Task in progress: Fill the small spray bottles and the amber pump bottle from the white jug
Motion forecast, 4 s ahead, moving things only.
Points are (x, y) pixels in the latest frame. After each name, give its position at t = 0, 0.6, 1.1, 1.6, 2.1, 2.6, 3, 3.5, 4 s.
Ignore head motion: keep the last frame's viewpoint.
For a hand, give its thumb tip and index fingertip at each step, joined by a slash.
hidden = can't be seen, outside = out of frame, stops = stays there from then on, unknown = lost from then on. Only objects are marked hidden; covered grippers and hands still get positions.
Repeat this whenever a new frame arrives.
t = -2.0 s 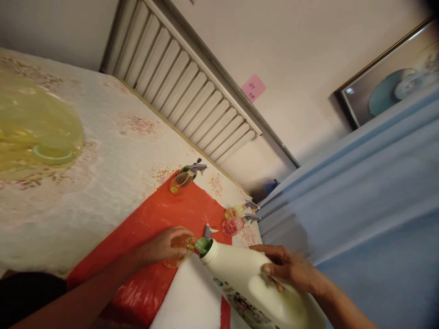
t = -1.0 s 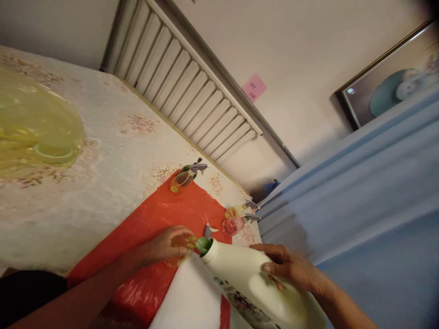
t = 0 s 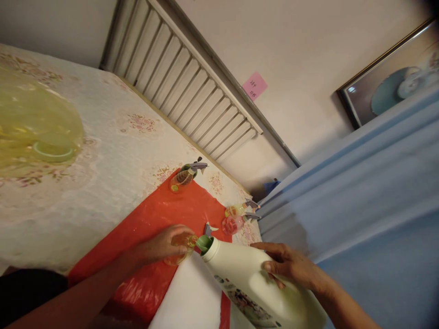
white detergent jug: (257, 282) (257, 282) (257, 282) (257, 282) (258, 282) (258, 281) (257, 281) (248, 282) (248, 249)
left hand: (186, 250)/(194, 235) (186, 249)/(194, 235) (186, 250)/(194, 236) (186, 250)/(194, 236) (186, 250)/(194, 235) (186, 250)/(194, 235) (186, 250)/(194, 236) (187, 250)/(194, 237) (181, 261)/(191, 230)
right hand: (262, 266)/(247, 253) (262, 265)/(247, 252) (262, 264)/(247, 253) (262, 265)/(247, 254) (263, 266)/(247, 253) (262, 265)/(247, 253) (261, 265)/(247, 253) (261, 277)/(246, 262) (264, 241)/(264, 240)

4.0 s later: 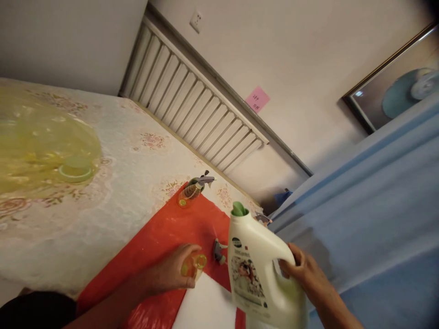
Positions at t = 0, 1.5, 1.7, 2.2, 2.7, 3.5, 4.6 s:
white detergent jug: (262, 272) (192, 217) stops
small yellow spray bottle: (192, 266) (192, 266) (192, 265) (191, 267) (192, 267) (193, 273) (193, 280)
grey trigger spray head: (218, 250) (220, 250) (219, 249) (266, 229) (260, 244) (220, 260) (223, 265)
left hand: (190, 284)/(201, 248) (191, 285)/(202, 249) (193, 282)/(203, 251) (189, 291)/(200, 250) (190, 289)/(200, 251) (189, 293)/(204, 253) (185, 300)/(201, 269)
right hand: (280, 263)/(279, 262) (226, 256)/(223, 250) (222, 263)/(220, 260) (260, 239)/(256, 233) (249, 253)/(251, 241) (210, 272)/(212, 259) (211, 276)/(213, 264)

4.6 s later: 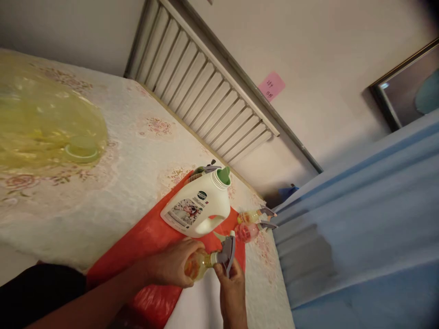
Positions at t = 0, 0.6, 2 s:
grey trigger spray head: (226, 253) (223, 256) (218, 259)
right hand: (214, 263)/(216, 252) (211, 265)/(211, 260) (201, 267)/(206, 259)

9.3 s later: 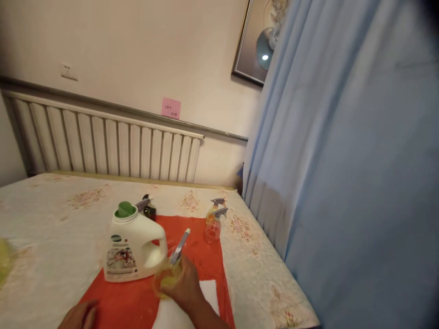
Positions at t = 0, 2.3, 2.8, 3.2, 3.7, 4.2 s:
small yellow spray bottle: (167, 278) (199, 220) stops
grey trigger spray head: (180, 249) (203, 205) stops
right hand: (162, 288)/(171, 265) (185, 228)/(185, 223) (182, 226)/(185, 222) (182, 226)/(186, 222) (184, 289)/(178, 286) (187, 311)/(182, 308)

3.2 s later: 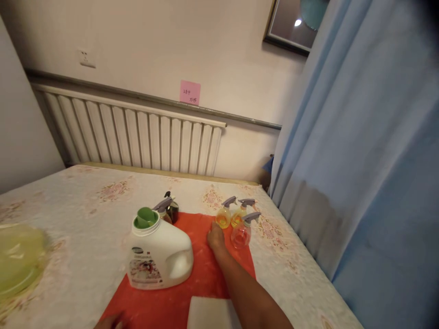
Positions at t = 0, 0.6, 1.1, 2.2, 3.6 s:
white folded towel: (211, 314) (211, 314) (211, 314) outside outside
right hand: (207, 226)/(210, 221) (216, 309)/(209, 303) outside (244, 318)/(237, 314) outside

